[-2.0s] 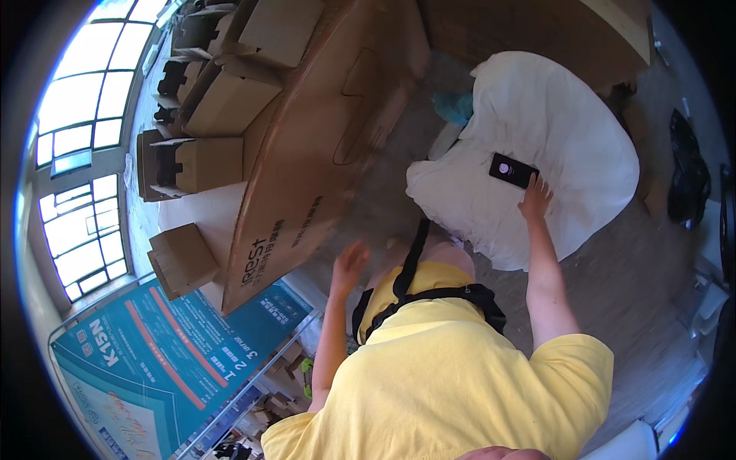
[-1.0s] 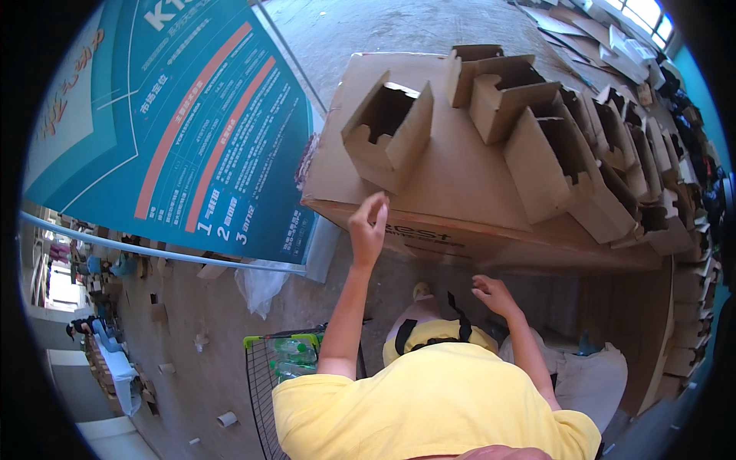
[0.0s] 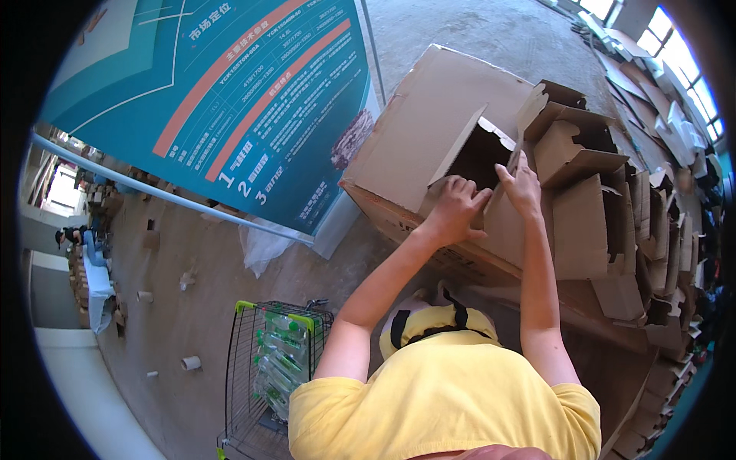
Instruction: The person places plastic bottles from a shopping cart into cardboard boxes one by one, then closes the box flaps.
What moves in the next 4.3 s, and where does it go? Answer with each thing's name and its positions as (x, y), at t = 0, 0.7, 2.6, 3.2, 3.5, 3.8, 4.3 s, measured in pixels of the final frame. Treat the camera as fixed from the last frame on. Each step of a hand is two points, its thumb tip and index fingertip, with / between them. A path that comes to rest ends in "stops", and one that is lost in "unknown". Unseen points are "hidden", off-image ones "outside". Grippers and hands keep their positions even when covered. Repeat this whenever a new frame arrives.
brown cardboard box: (477, 167) (496, 185) (481, 195) (466, 204) (443, 197) (427, 185) (447, 198)
clear plastic bottle with green cap: hidden hidden (250, 221) (451, 198) (438, 192) (443, 191) (446, 194)
left hand: (482, 233)/(488, 192) (476, 241)/(484, 235) (214, 235)/(218, 194) (465, 210)/(458, 174) (440, 203)/(444, 180) (452, 203)/(464, 188) (454, 201)/(472, 187)
right hand: (497, 165)/(523, 151) (533, 177)/(529, 172) (525, 182)/(534, 158) (499, 213)/(519, 193) (473, 224)/(470, 216) (486, 239)/(478, 238) (478, 205)/(478, 196)

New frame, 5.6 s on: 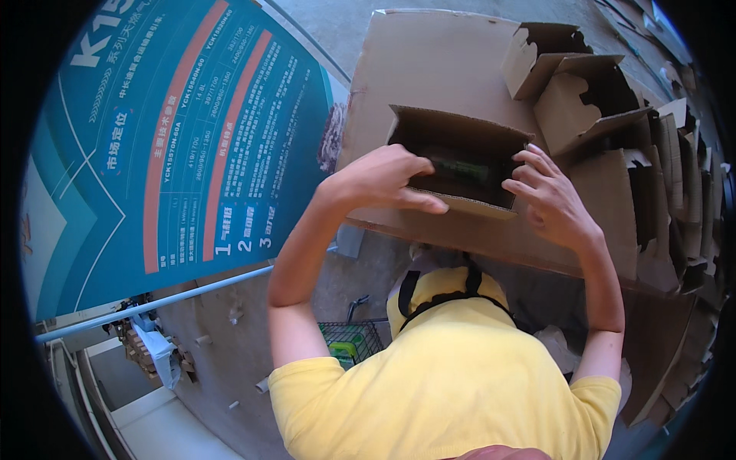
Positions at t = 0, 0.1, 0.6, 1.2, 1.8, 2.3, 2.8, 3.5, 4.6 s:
brown cardboard box: (460, 163) (454, 165) (466, 182) (455, 190) (466, 194) (472, 190) (462, 182) (459, 196) (462, 201)
clear plastic bottle with green cap: hidden hidden hidden hidden hidden hidden hidden (273, 333) (458, 213)
left hand: (441, 200)/(419, 178) (414, 206)/(404, 195) (427, 231)/(429, 234) (316, 309)/(312, 301) (373, 366)/(367, 368) (391, 362)/(382, 364) (391, 361)/(376, 354) (301, 370)/(283, 317) (445, 231)/(445, 206)
right hand: (530, 201)/(510, 185) (527, 208)/(514, 194) (541, 212)/(537, 208) (500, 232)/(494, 215) (518, 204)/(516, 189) (525, 207)/(525, 193) (521, 209)/(518, 200) (498, 239)/(494, 232) (492, 246)/(494, 241)

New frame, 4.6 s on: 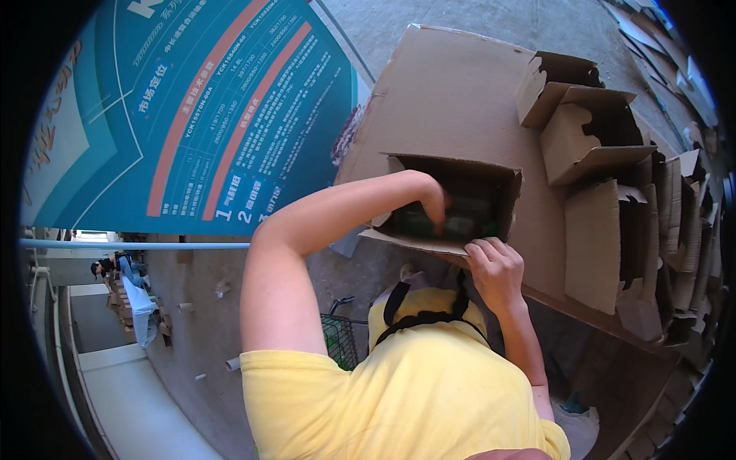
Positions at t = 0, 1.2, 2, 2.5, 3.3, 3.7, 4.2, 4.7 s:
brown cardboard box: (449, 205) (427, 195) (438, 192) (432, 191) (436, 171) (417, 175) (416, 145) (421, 50)
left hand: (432, 237)/(439, 215) (413, 192)/(405, 135) (425, 210)/(424, 158) (427, 218)/(436, 173) (436, 223)/(431, 175) (435, 224)/(435, 179) (441, 212)/(439, 165) (449, 95)/(437, 58)
right hand: (471, 253)/(473, 248) (498, 190)/(514, 148) (500, 201)/(507, 176) (505, 184)/(507, 167) (488, 173)/(508, 160) (418, 248)/(464, 197) (442, 210)/(461, 174) (441, 115)/(455, 91)

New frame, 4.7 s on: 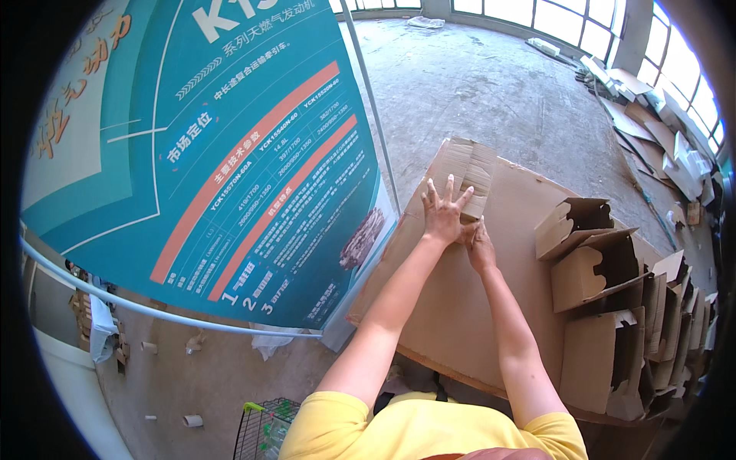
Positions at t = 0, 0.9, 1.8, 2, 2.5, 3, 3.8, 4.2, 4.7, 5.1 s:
brown cardboard box: (462, 184) (455, 164) stops
brown cardboard box: (596, 271) (596, 271) (590, 262) (577, 279) (537, 323) (505, 328) (496, 343) (476, 355) (470, 343) (487, 314)
left hand: (475, 227)/(470, 190) (473, 250)/(479, 223) (443, 391)/(444, 378) (439, 391)/(440, 380) (444, 364)/(449, 347) (443, 336)/(466, 310) (474, 378)/(483, 376) (451, 397)/(461, 395) (371, 386)/(369, 379) (258, 425)/(257, 426)
right hand: (460, 242)/(475, 219) (515, 365)/(519, 350) (564, 262)/(585, 244) (552, 287)/(574, 261) (500, 356)/(506, 343) (486, 344)/(488, 343) (550, 373)/(544, 358) (514, 407)/(516, 376) (506, 380)/(502, 365) (516, 363)/(512, 350)

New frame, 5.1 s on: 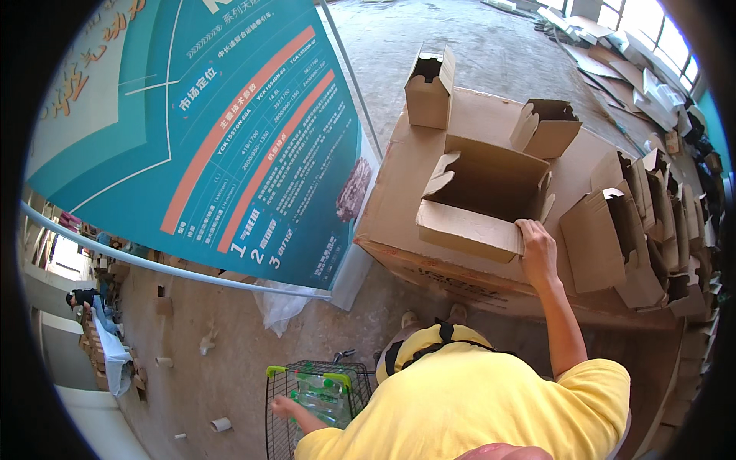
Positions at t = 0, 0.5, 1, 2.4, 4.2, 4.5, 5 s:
brown cardboard box: (483, 200) (481, 215) (475, 217) (484, 233) (489, 222) (494, 220) (495, 219)
clear plastic bottle with green cap: hidden hidden hidden (517, 212) (478, 229) stops
left hand: (278, 397)/(278, 399) (344, 403)/(341, 409) (347, 399)/(342, 412) (499, 242)/(500, 198) (347, 406)/(344, 407) (358, 396)/(350, 395) (375, 402)/(361, 399)
right hand: (523, 240)/(515, 227) (526, 255)/(517, 239) (527, 262)/(515, 245) (516, 276)/(510, 268) (532, 264)/(522, 250) (534, 261)/(526, 247) (538, 255)/(534, 245)

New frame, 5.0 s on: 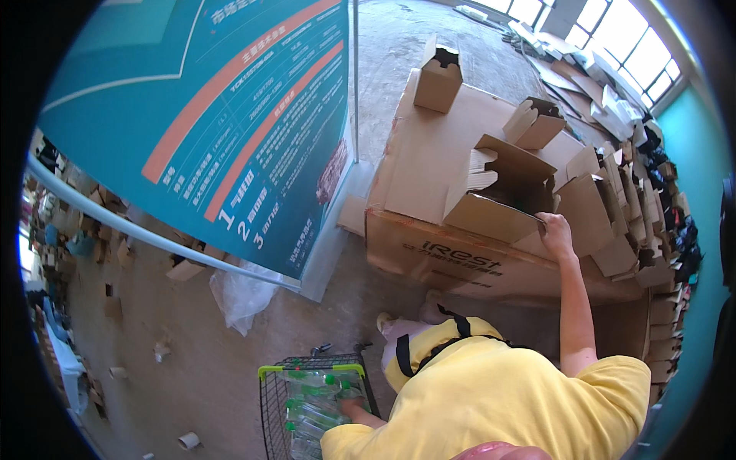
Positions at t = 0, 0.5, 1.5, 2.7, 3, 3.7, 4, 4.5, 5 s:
clear plastic bottle with green cap: (345, 392) (347, 393) (414, 194) (520, 209) (520, 209) hidden hidden hidden hidden
left hand: (363, 394)/(346, 394) (365, 396)/(345, 395) (392, 222)/(358, 175) (514, 209)/(524, 191) (491, 215)/(476, 176) (470, 188)/(482, 140) (464, 193)/(470, 166) (471, 224)/(479, 172) (463, 222)/(492, 176)
right hand: (540, 225)/(536, 217) (540, 221)/(534, 214) (533, 238)/(526, 227) (546, 240)/(547, 228) (536, 234)/(545, 210) (528, 202)/(547, 167) (521, 208)/(526, 190) (522, 215)/(522, 197) (523, 233)/(533, 227)

